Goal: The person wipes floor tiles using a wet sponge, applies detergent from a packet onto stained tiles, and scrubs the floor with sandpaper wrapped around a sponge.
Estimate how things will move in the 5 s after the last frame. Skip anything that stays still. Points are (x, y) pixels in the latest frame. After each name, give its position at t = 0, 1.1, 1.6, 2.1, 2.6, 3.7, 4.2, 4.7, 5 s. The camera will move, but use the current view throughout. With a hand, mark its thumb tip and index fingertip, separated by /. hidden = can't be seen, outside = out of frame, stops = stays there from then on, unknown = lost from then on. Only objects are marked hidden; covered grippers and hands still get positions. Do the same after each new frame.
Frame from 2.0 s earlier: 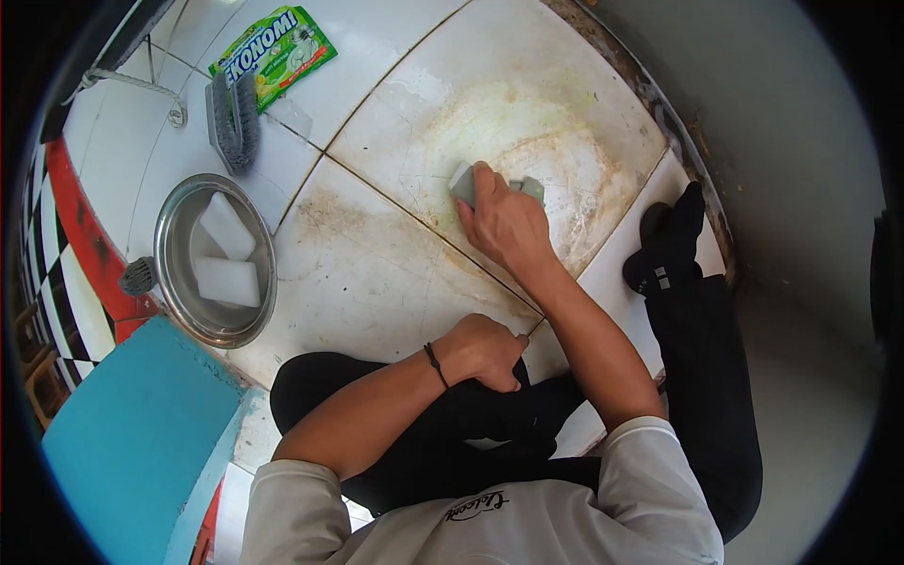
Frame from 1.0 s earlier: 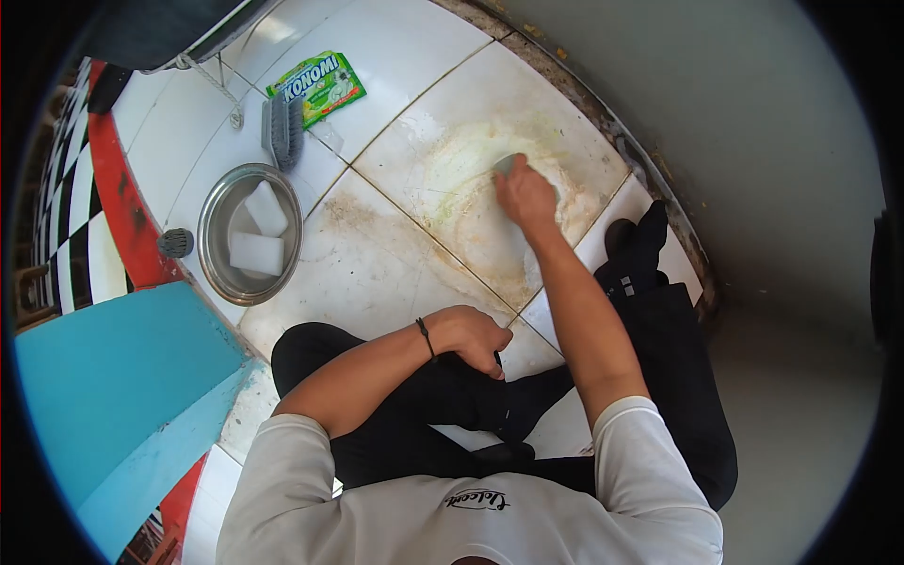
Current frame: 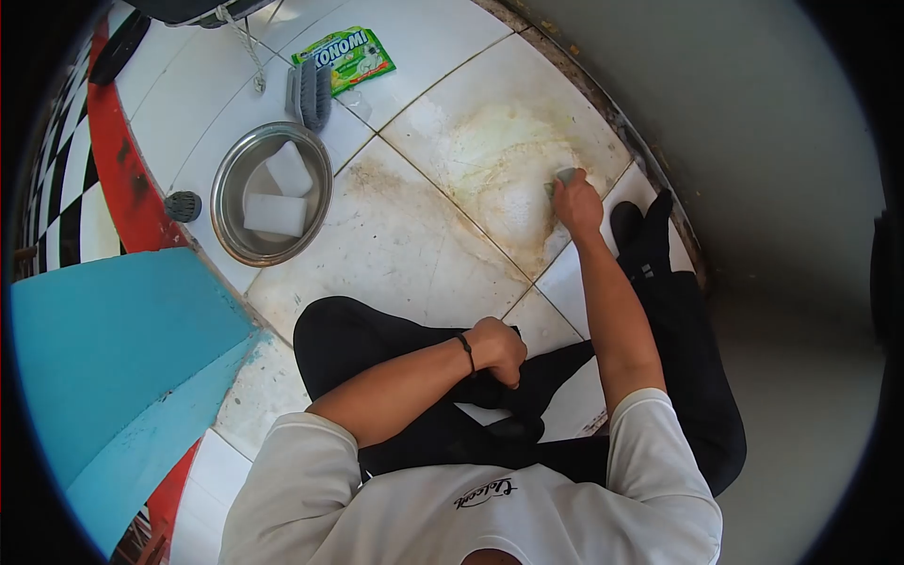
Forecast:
sponge wrapped in grey sandpaper: (564, 185) (586, 136) (572, 127) (519, 160) (510, 135) (552, 122) (552, 111) (548, 110) (489, 142)
left hand: (519, 390)/(501, 368) (537, 370)/(517, 351) (538, 370)/(518, 350) (536, 370)/(518, 349) (536, 372)/(519, 352) stops
right hand: (552, 182)/(573, 180) (571, 136)/(589, 133) (559, 125)/(578, 120) (519, 167)/(532, 151) (508, 141)/(521, 127) (541, 125)/(558, 119) (536, 111)/(552, 106) (533, 109)/(551, 104) (476, 149)/(492, 136)

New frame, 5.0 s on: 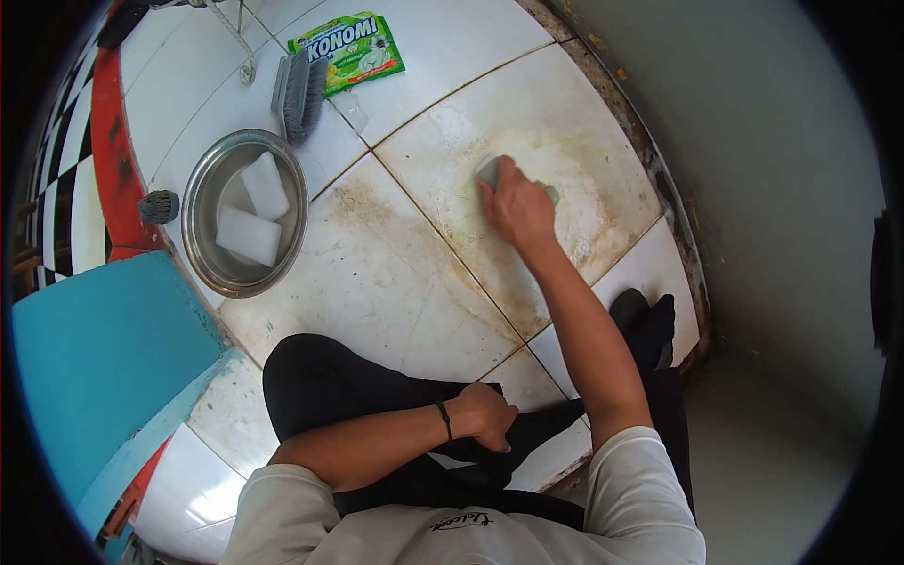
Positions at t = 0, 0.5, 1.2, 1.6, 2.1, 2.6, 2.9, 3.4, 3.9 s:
sponge wrapped in grey sandpaper: (503, 179) (550, 140) (499, 179) (536, 156) (561, 139) (586, 128) (494, 189) (489, 187) (521, 149)
left hand: (505, 449)/(498, 418) (518, 413)/(510, 392) (502, 429)/(499, 420) (504, 437)/(499, 423) stops
right hand: (486, 186)/(508, 172) (535, 146)/(558, 138) (493, 184)/(512, 168) (522, 163)/(542, 150) (545, 143)/(567, 135) (571, 127)/(593, 123) (487, 197)/(504, 171) (478, 190)/(498, 164) (510, 154)/(532, 142)

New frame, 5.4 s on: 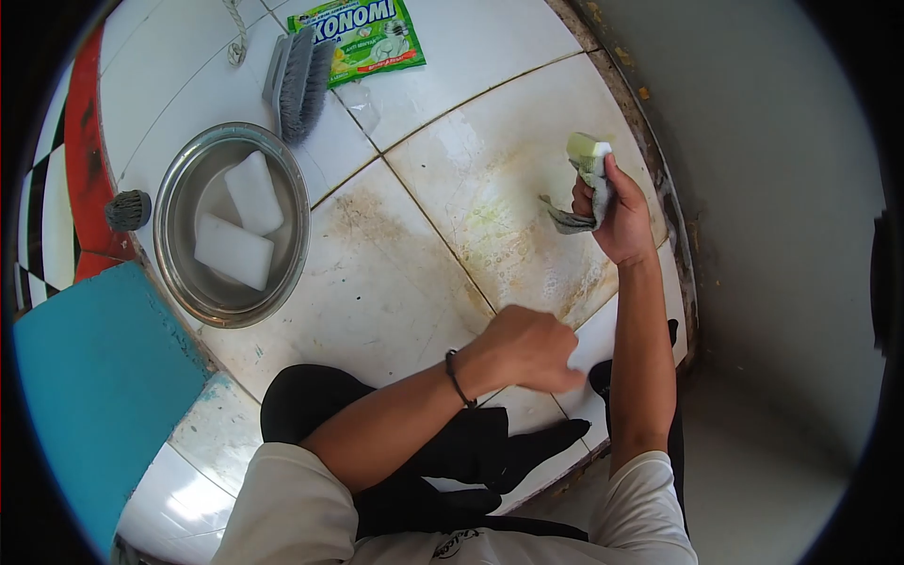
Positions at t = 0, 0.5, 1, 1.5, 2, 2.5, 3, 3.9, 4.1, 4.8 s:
sponge wrapped in grey sandpaper: (588, 175) (565, 206) (549, 199) (570, 170) (567, 153) (568, 143) (574, 141) (600, 134) (514, 179) (575, 136)
left hand: (567, 370)/(547, 359) (546, 237)/(556, 220) (532, 235)/(532, 217) (547, 262)/(538, 240) (575, 290)/(561, 266) (574, 293)/(557, 266) (574, 292)/(555, 264) (577, 309)/(562, 284) (566, 350)/(561, 334) (546, 416)/(518, 399)
right hand: (610, 156)/(583, 167) (595, 190)/(555, 180) (567, 181)/(542, 176) (562, 163)/(580, 149) (562, 161)/(576, 150) (569, 143)/(575, 141) (566, 148)/(576, 116) (583, 133)/(599, 116) (515, 182)/(526, 154) (563, 135)/(577, 115)

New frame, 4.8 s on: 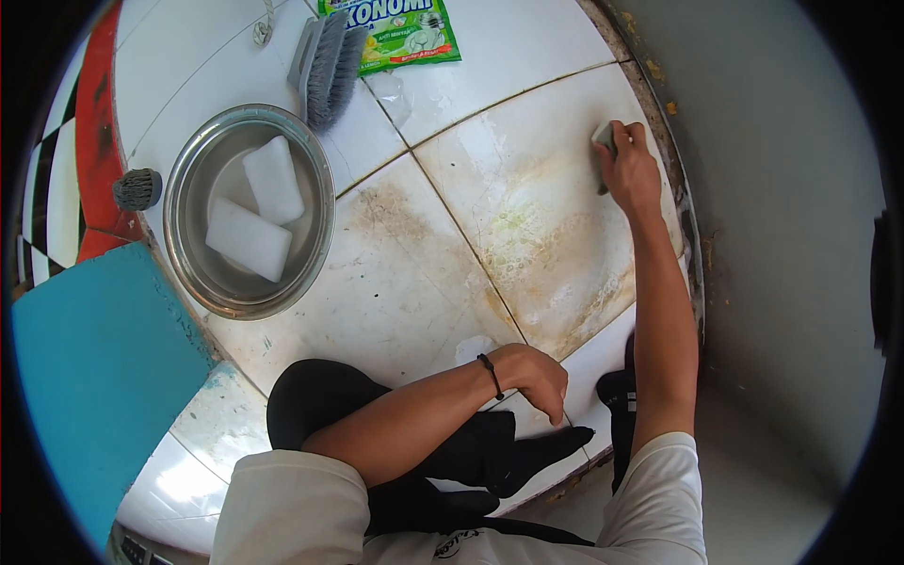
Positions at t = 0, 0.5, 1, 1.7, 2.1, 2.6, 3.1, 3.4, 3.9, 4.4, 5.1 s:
sponge wrapped in grey sandpaper: (606, 147) (587, 143) (562, 156) (595, 165) (567, 171) (529, 177) (500, 192) (627, 149) (613, 231) (637, 251) (608, 187)
left hand: (557, 425)/(530, 406) (557, 427)/(529, 407) (568, 400)/(542, 385) (294, 188)/(263, 181) (273, 184)/(256, 192) (285, 170)/(263, 185) (283, 168)/(259, 181) (282, 169)/(258, 179) (392, 36)/(364, 156) (554, 227)/(520, 193) (436, 135)/(422, 125)
right hand: (594, 145)/(609, 126) (579, 145)/(595, 125) (554, 159)/(572, 135) (579, 162)/(600, 145) (555, 174)/(577, 154) (533, 181)/(550, 153) (505, 196)/(520, 166) (604, 150)/(622, 138) (604, 236)/(621, 216) (630, 254)/(647, 238) (586, 192)/(606, 172)

